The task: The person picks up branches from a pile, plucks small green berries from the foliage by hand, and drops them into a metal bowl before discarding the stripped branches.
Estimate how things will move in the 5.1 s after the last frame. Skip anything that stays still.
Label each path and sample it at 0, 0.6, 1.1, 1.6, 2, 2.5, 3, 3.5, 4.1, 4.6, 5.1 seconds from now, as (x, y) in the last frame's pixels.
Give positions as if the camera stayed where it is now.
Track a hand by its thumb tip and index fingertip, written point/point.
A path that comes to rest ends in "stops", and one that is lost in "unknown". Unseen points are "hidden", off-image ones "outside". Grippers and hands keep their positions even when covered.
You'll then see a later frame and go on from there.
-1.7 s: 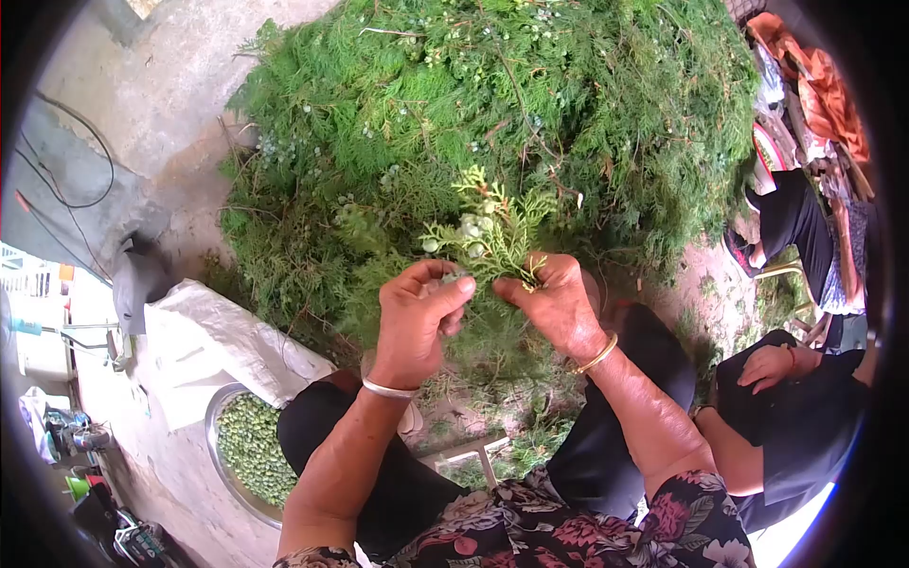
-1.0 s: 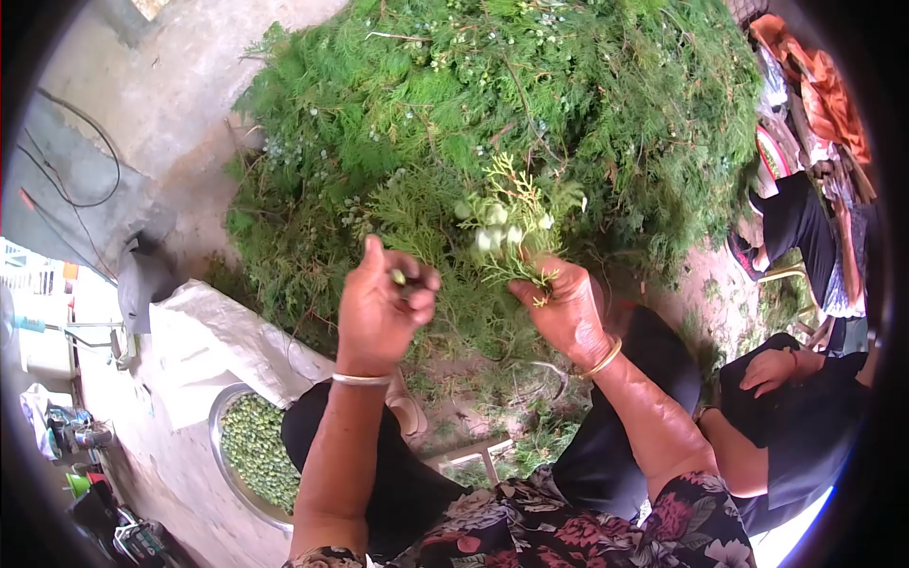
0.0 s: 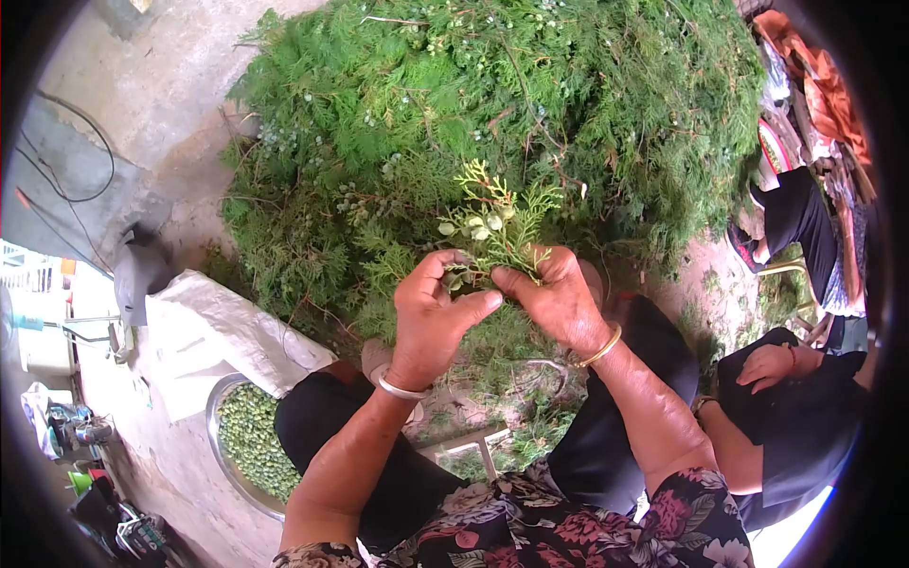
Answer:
small cypress sprig: (500, 227) (490, 237) (489, 254) (474, 242) (483, 252) (523, 222) (495, 230) (496, 233) (493, 252) (516, 266) (541, 247)
handful of green berries: (454, 278) (417, 297) (446, 306) (427, 285) (390, 258) (226, 409) hidden hidden hidden hidden hidden
handful of green berries: hidden hidden hidden hidden hidden hidden hidden (420, 279) hidden hidden (373, 232)
left hand: (489, 289)/(474, 264) (413, 253)/(433, 260) (462, 273)/(454, 275) (435, 241)/(436, 247) (393, 218)/(389, 221) (208, 398)/(216, 399) (231, 357)/(237, 354) (439, 293)/(433, 280) (471, 230)/(470, 231) (506, 276)/(507, 265) (353, 198)/(378, 213)
right hand: (498, 278)/(495, 274) (503, 292)/(505, 286) (518, 316)/(492, 303) (510, 315)/(492, 298) (523, 321)/(507, 300) (523, 289)/(536, 286) (532, 307)/(498, 279) (531, 314)/(497, 285) (531, 342)/(494, 324) (522, 298)/(514, 266) (536, 266)/(534, 256)

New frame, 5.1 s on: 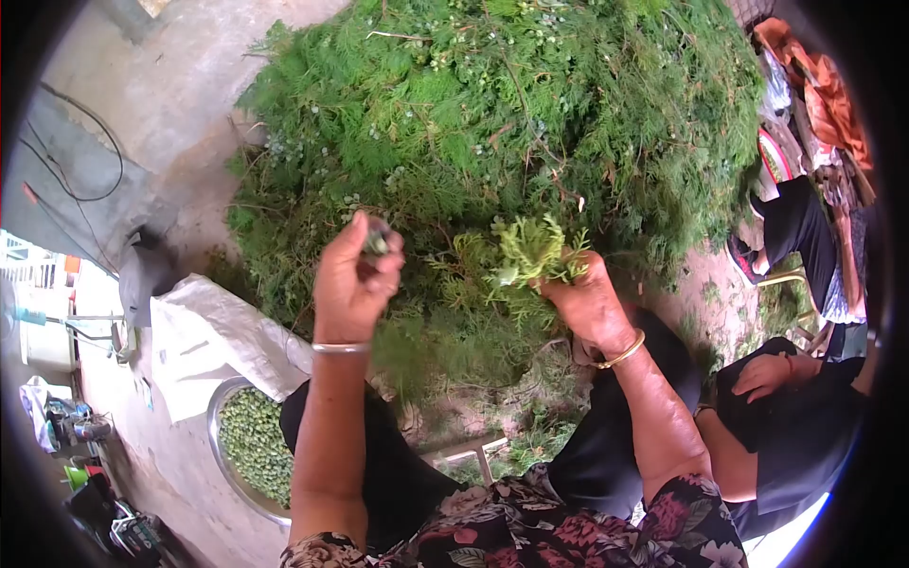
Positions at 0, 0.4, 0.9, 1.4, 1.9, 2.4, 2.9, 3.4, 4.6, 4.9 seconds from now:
small cypress sprig: (534, 258) (541, 255) (561, 249) (579, 237) (636, 203) (641, 197) (669, 230) hidden hidden hidden
large forked cypress branch: (433, 312) (433, 312) (433, 312) (433, 312) (486, 304) (483, 318) (472, 233) (351, 199) (356, 552) outside
handful of green berries: (375, 243) (474, 272) (446, 283) (449, 291) hidden hidden hidden hidden hidden hidden
left hand: (356, 211)/(380, 225) (511, 285)/(503, 266) (446, 255)/(452, 255) (459, 253)/(460, 275) (226, 422)/(209, 405) (433, 419)/(418, 385) (494, 327)/(486, 312) (380, 325)/(383, 300) (308, 481)/(332, 430) (368, 432)/(356, 403)
right hand: (530, 277)/(528, 267) (532, 280)/(526, 270) (548, 266)/(546, 244) (567, 250)/(562, 231) (626, 214)/(627, 201) (628, 212)/(625, 204) (645, 263)/(641, 160) (648, 312)/(665, 230) (576, 524)/(576, 536) (596, 513)/(567, 526)

